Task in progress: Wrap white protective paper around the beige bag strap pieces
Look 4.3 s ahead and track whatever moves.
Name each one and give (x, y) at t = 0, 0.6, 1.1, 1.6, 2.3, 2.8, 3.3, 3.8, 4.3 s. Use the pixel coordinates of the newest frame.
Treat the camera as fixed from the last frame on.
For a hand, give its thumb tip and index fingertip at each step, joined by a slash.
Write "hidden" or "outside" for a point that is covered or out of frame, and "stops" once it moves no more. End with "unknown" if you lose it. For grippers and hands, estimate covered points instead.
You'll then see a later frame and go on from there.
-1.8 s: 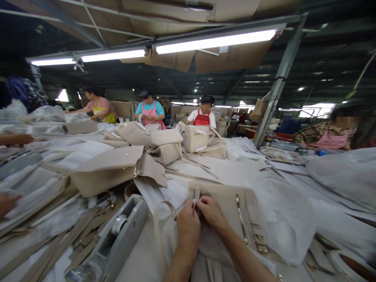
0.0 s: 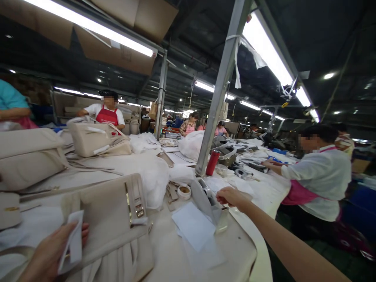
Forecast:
white protective paper: (72, 241) (74, 241) (68, 247) (69, 245) (71, 245) (67, 248) (66, 244) (68, 244) (68, 230)
beige bag strap with buckle: (76, 205) (76, 207) (67, 212) (68, 212) (68, 212) (66, 212) (65, 212) (69, 214) (72, 214)
piece of clear tape: hidden (228, 212) (93, 230) (70, 223) hidden hidden hidden hidden hidden
left hand: (85, 229)/(82, 225) (96, 207)/(99, 215) (73, 227)/(75, 231) (74, 222)/(76, 229) (67, 215)/(77, 219) (66, 217)/(79, 216) (71, 218)/(38, 223) (70, 228)/(73, 223) (68, 237)/(76, 223)
right hand: (214, 194)/(218, 200) (224, 209)/(231, 216) (94, 233)/(104, 233) (75, 224)/(81, 223) (76, 224)/(78, 220) (71, 226)/(72, 227) (65, 217)/(63, 228) (62, 228)/(74, 226) (69, 221)/(76, 226)

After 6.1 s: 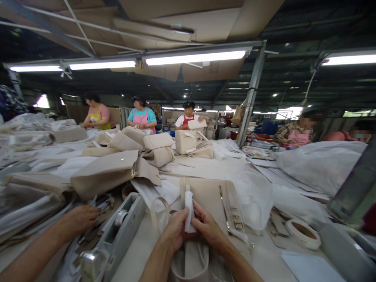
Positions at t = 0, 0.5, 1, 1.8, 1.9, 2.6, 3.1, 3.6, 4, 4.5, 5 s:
piece of clear tape: hidden hidden hidden hidden hidden hidden hidden hidden outside outside (190, 222)
left hand: (190, 207)/(194, 212) (189, 206)/(191, 212) (189, 207)/(192, 212) (191, 208)/(193, 213) (191, 208)/(192, 215) (190, 223)/(195, 221) (191, 225)/(190, 222) (194, 227)/(192, 224) (194, 227)/(193, 224) (194, 221)/(193, 225) (198, 221)/(194, 224)
right hand: (189, 221)/(187, 198) (187, 210)/(184, 211) (184, 210)/(186, 210) (188, 230)/(182, 210) (186, 227)/(183, 209) (186, 207)/(188, 210) (249, 210)/(245, 210) outside outside outside (194, 225)/(196, 229)

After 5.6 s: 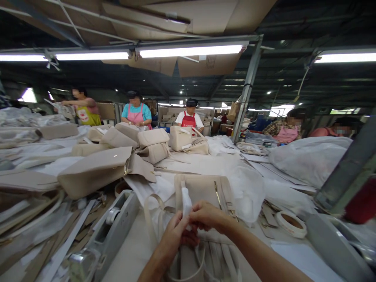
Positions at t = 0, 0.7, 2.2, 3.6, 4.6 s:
white protective paper: (187, 204) (185, 206) (186, 206) (185, 207) (183, 198)
left hand: (191, 215)/(191, 221) (188, 213)/(187, 220) (172, 204)/(178, 217) (177, 210)/(176, 215) (238, 198)/(231, 203)
right hand: (191, 222)/(194, 227) (194, 225)/(190, 212) (185, 216)/(182, 212) (185, 215)/(187, 214) (234, 210)/(231, 204)

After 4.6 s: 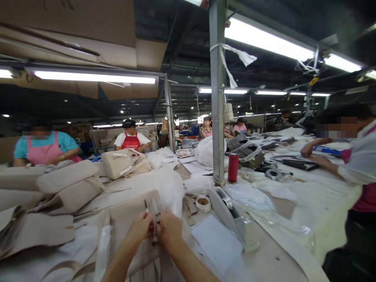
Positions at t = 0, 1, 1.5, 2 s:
beige bag strap with buckle: (156, 217) (151, 214) (149, 213) (147, 210)
white protective paper: hidden (196, 181) (190, 177) (161, 225)
right hand: (160, 223)/(159, 217) (198, 184)/(199, 179) (190, 169)/(192, 165) (159, 211)/(164, 215)

